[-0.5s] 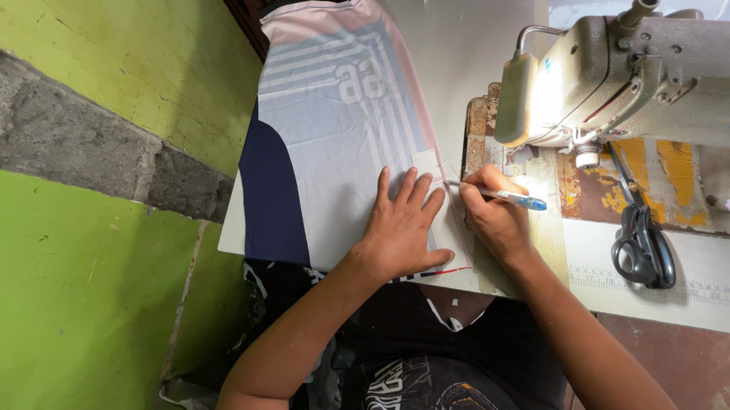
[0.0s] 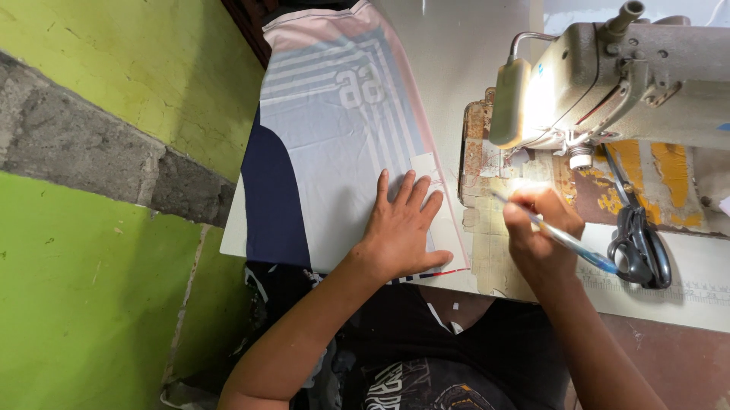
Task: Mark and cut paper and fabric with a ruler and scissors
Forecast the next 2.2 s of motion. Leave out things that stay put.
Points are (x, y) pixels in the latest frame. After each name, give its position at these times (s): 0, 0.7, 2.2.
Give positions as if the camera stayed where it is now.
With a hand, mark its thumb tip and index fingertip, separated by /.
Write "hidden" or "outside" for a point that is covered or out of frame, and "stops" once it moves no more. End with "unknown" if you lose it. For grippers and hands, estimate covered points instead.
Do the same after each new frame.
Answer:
blue and white pen: (555, 232) (484, 298) (480, 302)
white paper template strip: (441, 215) (443, 215) (422, 139)
left hand: (450, 258)/(438, 198) (455, 253)/(442, 191) (431, 167)/(419, 119)
right hand: (512, 202)/(512, 205) (504, 291)/(470, 260) (497, 282)/(470, 262)

